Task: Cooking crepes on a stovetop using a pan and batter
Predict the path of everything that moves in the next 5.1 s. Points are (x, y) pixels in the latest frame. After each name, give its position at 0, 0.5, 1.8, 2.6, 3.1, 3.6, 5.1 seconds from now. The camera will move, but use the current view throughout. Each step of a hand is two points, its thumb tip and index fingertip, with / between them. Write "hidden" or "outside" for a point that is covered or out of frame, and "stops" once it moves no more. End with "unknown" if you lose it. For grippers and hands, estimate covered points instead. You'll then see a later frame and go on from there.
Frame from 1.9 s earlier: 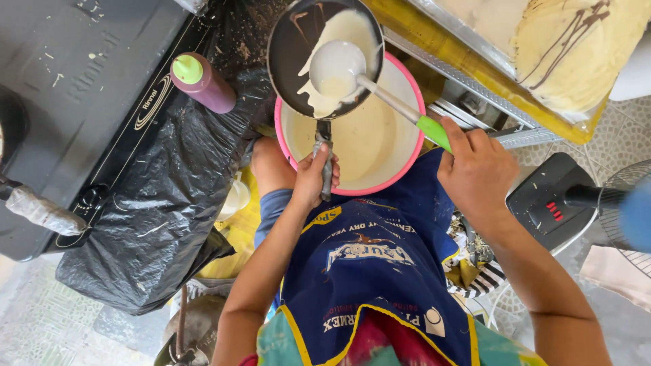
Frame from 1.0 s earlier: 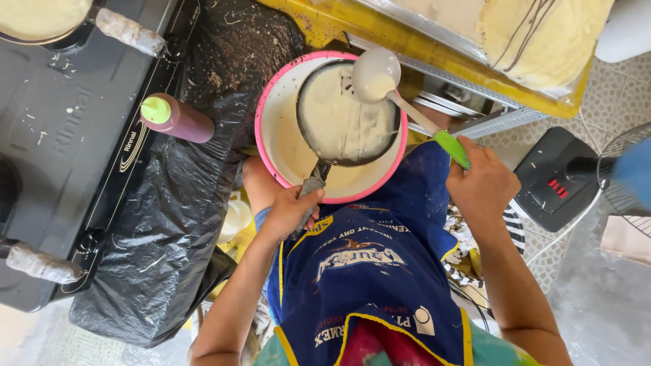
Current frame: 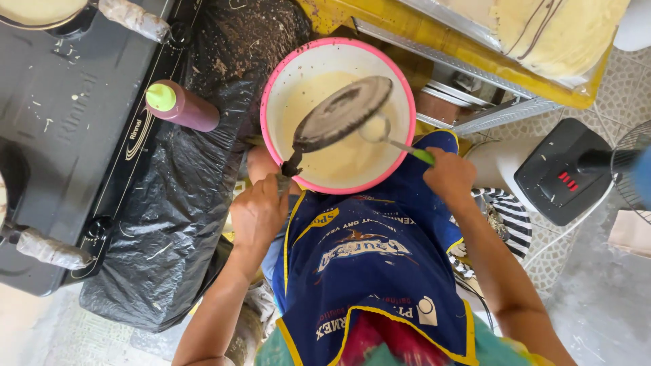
black crepe pan with wrapped handle: (343, 114) (351, 127) outside outside outside stops
black crepe pan with wrapped handle: (41, 10) hidden outside outside outside (130, 9) (336, 123)
ladle with green handle: (401, 145) (380, 165) (401, 168) stops
chocolate squeeze bottle with green cap: (183, 107) (183, 107) (183, 107) (183, 107) (183, 107) hidden (439, 166)
left hand: (288, 185)/(272, 182) (290, 186)/(286, 185) (200, 49)/(214, 62) (126, 4)/(160, 6) (261, 103)/(294, 100) (325, 145)/(298, 120) (328, 197)/(327, 212)
right hand: (434, 167)/(426, 151) (406, 178)/(398, 167) outside (611, 14)/(626, 1) (600, 1)/outside (305, 112)/(288, 134) (393, 170)/(410, 139)

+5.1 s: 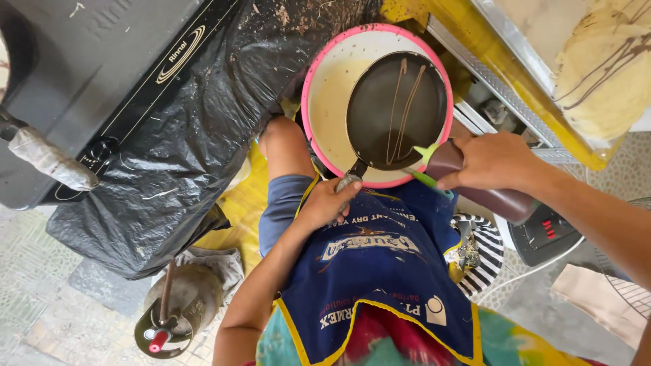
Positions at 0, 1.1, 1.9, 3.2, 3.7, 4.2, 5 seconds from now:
black crepe pan with wrapped handle: (397, 111) (313, 92) (373, 84) (410, 90) (432, 124) (440, 121) (394, 107)
ladle with green handle: (425, 180) (406, 169) (451, 123) (450, 103) (470, 117) (488, 107) (410, 158)
chocolate squeeze bottle with green cap: (478, 183) (238, 40) stops
left hand: (360, 183)/(351, 197) (301, 199)/(297, 209) (335, 138)/(318, 162) (371, 133)/(370, 156) (386, 180)/(373, 187) (391, 191)/(382, 200) (333, 166)/(318, 155)
right hand: (437, 174)/(457, 149) (423, 176)/(427, 174) (507, 160)/(501, 137) (499, 165)/(504, 139) (503, 180)/(513, 158) (525, 176)/(540, 149) (442, 177)/(434, 164)

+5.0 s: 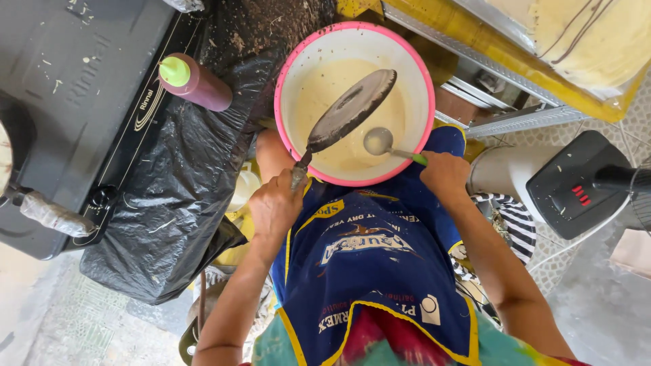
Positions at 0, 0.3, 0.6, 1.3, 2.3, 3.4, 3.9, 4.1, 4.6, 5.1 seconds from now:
black crepe pan with wrapped handle: (352, 111) (343, 105) (336, 104) (314, 103) (268, 108) hidden hidden hidden outside outside
black crepe pan with wrapped handle: (5, 161) (5, 161) (5, 161) (5, 161) outside outside outside outside (63, 53) (66, 158)
ladle with green handle: (399, 153) (400, 149) (418, 155) stops
chocolate squeeze bottle with green cap: (195, 83) (195, 83) (195, 83) (195, 83) (195, 83) (195, 83) (195, 83) (195, 83) (203, 71) (212, 58)
left hand: (304, 179)/(287, 171) (308, 179)/(291, 174) (311, 185)/(293, 180) (304, 188)/(289, 190) (275, 195)/(278, 199) unknown
right hand: (431, 167)/(422, 155) (421, 164)/(419, 151) (419, 81)/(432, 82) (413, 75)/(421, 86) (20, 211)/(50, 211) (571, 88)/(557, 58) (609, 18)/outside outside (298, 127)/(284, 156) (188, 86)/(195, 26)

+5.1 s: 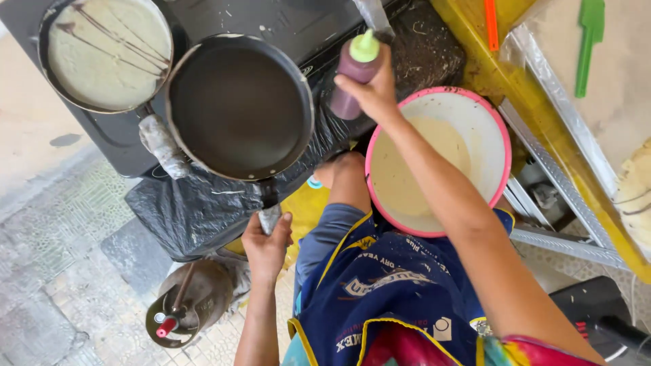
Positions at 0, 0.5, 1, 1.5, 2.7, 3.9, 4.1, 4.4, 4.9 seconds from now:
black crepe pan with wrapped handle: (240, 108) (456, 184) (438, 152) (215, 109) (433, 146) (463, 144) (458, 164) (470, 162) (479, 167)
ladle with green handle: (462, 230) (462, 230) (462, 230) (462, 230) (503, 206) (489, 176) (500, 172) (528, 180) (526, 175)
chocolate squeeze bottle with green cap: (356, 75) (514, 204) (517, 211) (327, 87) (335, 87) stops
left hand: (289, 218)/(281, 227) (402, 242)/(386, 245) (386, 231)/(370, 237) (280, 236)/(273, 239) (385, 189)/(362, 194) (417, 184)/(410, 199) (419, 196)/(405, 206) (414, 211)/(401, 217) (420, 218)/(410, 224)
right hand: (330, 88)/(364, 47) (478, 212)/(513, 185) (478, 202)/(507, 181) (309, 113)/(349, 70) (549, 255)/(548, 236) (520, 236)/(531, 215) (520, 232)/(532, 216) (539, 240)/(553, 226) (538, 239)/(555, 225)

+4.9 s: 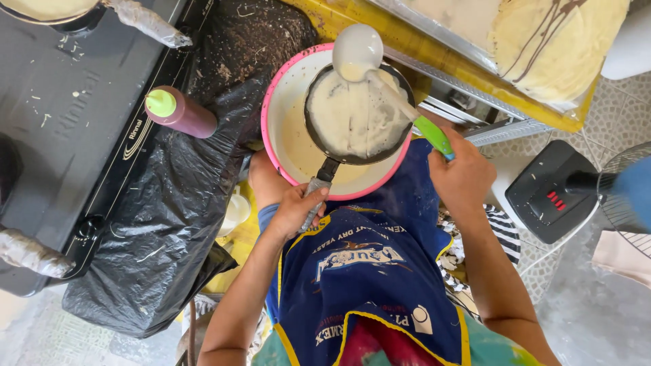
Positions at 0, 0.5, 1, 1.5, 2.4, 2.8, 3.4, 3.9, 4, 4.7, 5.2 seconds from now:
black crepe pan with wrapped handle: (51, 9) (51, 9) (51, 9) (51, 9) outside outside outside (53, 149) (33, 204) (317, 137) (312, 124)
black crepe pan with wrapped handle: (359, 112) (325, 105) (342, 124) (321, 118) outside (99, 17) stops
ladle with green handle: (397, 99) (386, 150) (375, 174) (394, 178) stops
chocolate squeeze bottle with green cap: (181, 113) (181, 113) (181, 113) (181, 113) (181, 113) (181, 113) (181, 113) (181, 113) (181, 113) (368, 122) (408, 171)
left hand: (327, 188)/(326, 198) (288, 189)/(270, 188) (297, 189)/(283, 188) (308, 184)/(297, 192) (127, 5)/(152, 8) (266, 107)/(309, 113) (323, 131)/(340, 135) (246, 217)/(228, 209) (213, 252)/(196, 247) (316, 214)/(317, 231) (311, 213)/(310, 227)
right hand: (437, 151)/(443, 131) (419, 175)/(420, 162) (399, 191)/(396, 177) (170, 24)/(180, 16) (538, 56)/(498, 47) (573, 59)/(621, 20) (553, 17)/outside (220, 152)/(229, 157) (200, 142)/(204, 91) (342, 153)/(359, 107) (369, 174)/(390, 144)

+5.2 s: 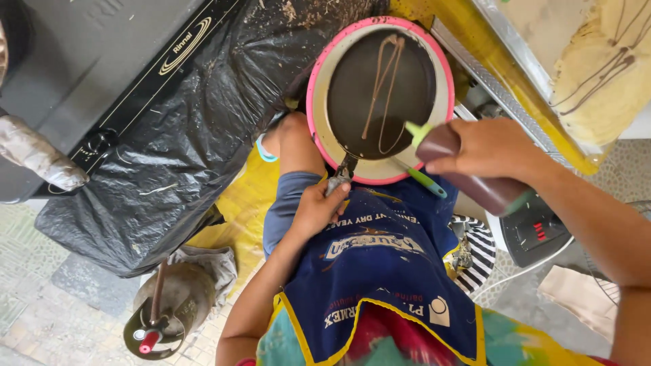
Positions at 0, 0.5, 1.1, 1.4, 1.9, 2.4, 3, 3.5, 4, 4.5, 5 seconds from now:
black crepe pan with wrapped handle: (381, 95) (66, 88) (361, 92) (370, 92) (387, 90) (364, 69) (413, 85) (429, 104) (422, 99) (423, 122) (410, 114)
ladle with green handle: (421, 178) (418, 167) (415, 153) (454, 141) (439, 123) (460, 70) (447, 106) (488, 106) (485, 108) (420, 166) (403, 174)
chocolate squeeze bottle with green cap: (468, 169) (250, 38) stops
left hand: (346, 186)/(339, 200) (222, 195)/(218, 201) (320, 180)/(309, 188) (320, 163)/(299, 169) (342, 143)/(332, 161) (330, 141)/(336, 162) (366, 134)/(364, 155) (373, 172)/(362, 182) (367, 171)/(355, 183) (340, 166)/(333, 158) (333, 163)/(332, 166)
right hand: (428, 162)/(450, 138) (239, 67)/(261, 9) (437, 160)/(437, 162) (486, 156)/(485, 151) (492, 166)/(489, 144) (499, 132)/(500, 107) (485, 162)/(485, 139) (500, 169)/(514, 146) (500, 170)/(514, 151) (435, 184)/(428, 171) (412, 192)/(411, 170)

